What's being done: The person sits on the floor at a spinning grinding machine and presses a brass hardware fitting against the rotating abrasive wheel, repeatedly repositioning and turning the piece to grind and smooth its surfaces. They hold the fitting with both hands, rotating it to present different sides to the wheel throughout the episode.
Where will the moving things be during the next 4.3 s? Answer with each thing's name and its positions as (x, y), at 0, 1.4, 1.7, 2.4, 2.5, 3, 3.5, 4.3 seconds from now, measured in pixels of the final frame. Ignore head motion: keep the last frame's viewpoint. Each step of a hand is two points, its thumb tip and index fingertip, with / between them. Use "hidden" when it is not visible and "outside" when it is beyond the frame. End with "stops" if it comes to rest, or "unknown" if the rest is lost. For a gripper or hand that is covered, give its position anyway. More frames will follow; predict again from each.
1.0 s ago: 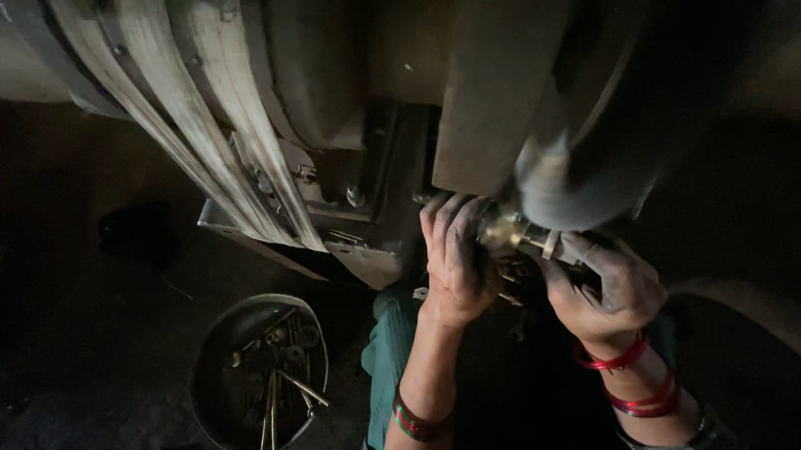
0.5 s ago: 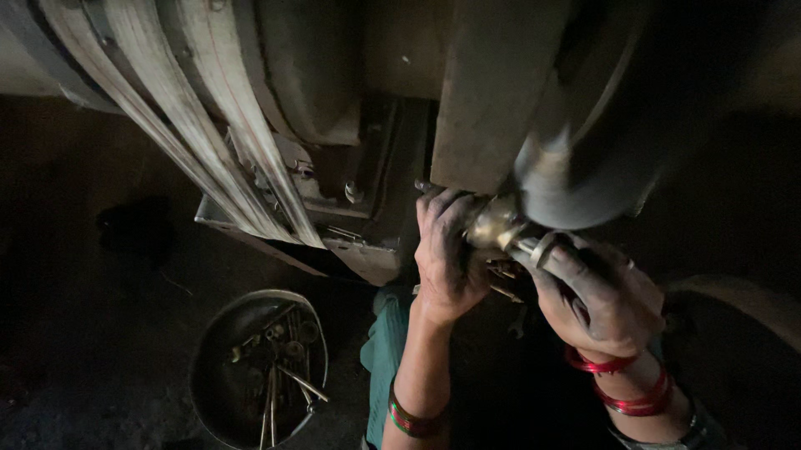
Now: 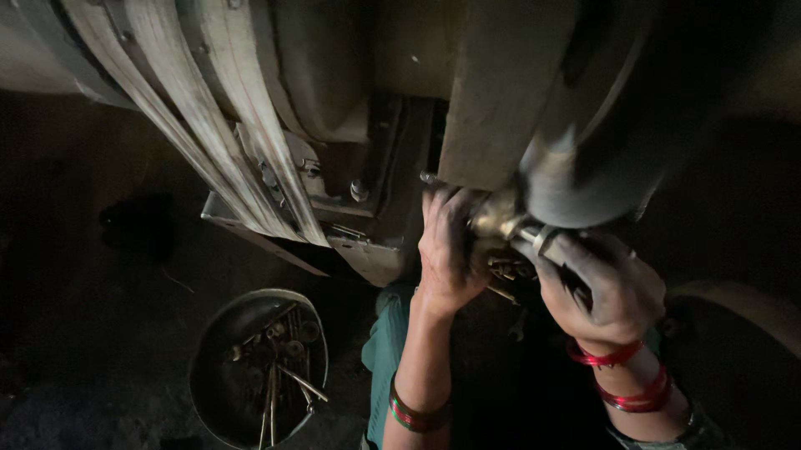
left hand: (491, 228)/(473, 189) (492, 231)/(479, 192) (501, 229)/(480, 191) (502, 231)/(480, 186) (505, 232)/(486, 186) (497, 225)/(481, 180) (491, 237)/(484, 191) (494, 241)/(471, 208)
right hand: (533, 247)/(566, 231) (542, 237)/(572, 232) (553, 238)/(575, 231) (553, 238)/(576, 234) (557, 237)/(580, 231) (543, 226)/(579, 219) (553, 241)/(573, 230) (548, 264)/(559, 263)

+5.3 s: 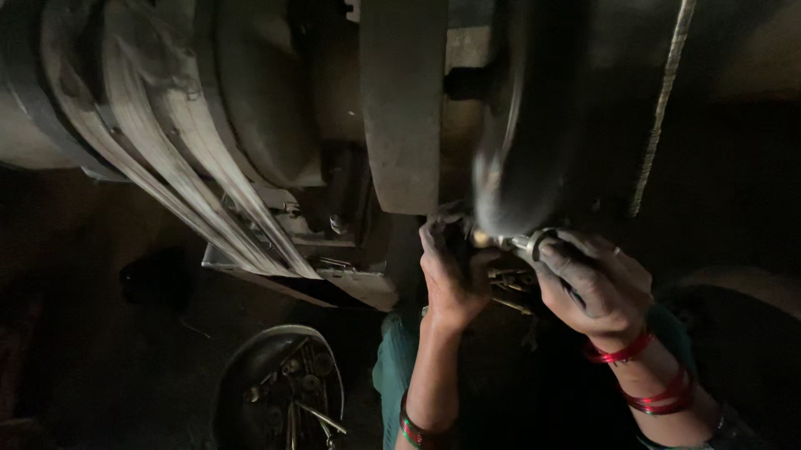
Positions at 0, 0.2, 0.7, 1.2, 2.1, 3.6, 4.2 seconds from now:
brass hardware fitting: (492, 239) (495, 234) (485, 241) (481, 239) (450, 305) (516, 264) (521, 235)
left hand: (486, 245)/(451, 210) (494, 240)/(453, 210) (481, 254)/(436, 220) (476, 252)/(427, 228) (446, 313)/(452, 281) (473, 281)/(460, 240) (490, 237)/(456, 205)
right hand: (536, 246)/(546, 241) (538, 242)/(552, 236) (532, 262)/(542, 260) (522, 256)/(534, 251) (507, 353)/(520, 302) (499, 299)/(551, 255) (510, 250)/(566, 216)

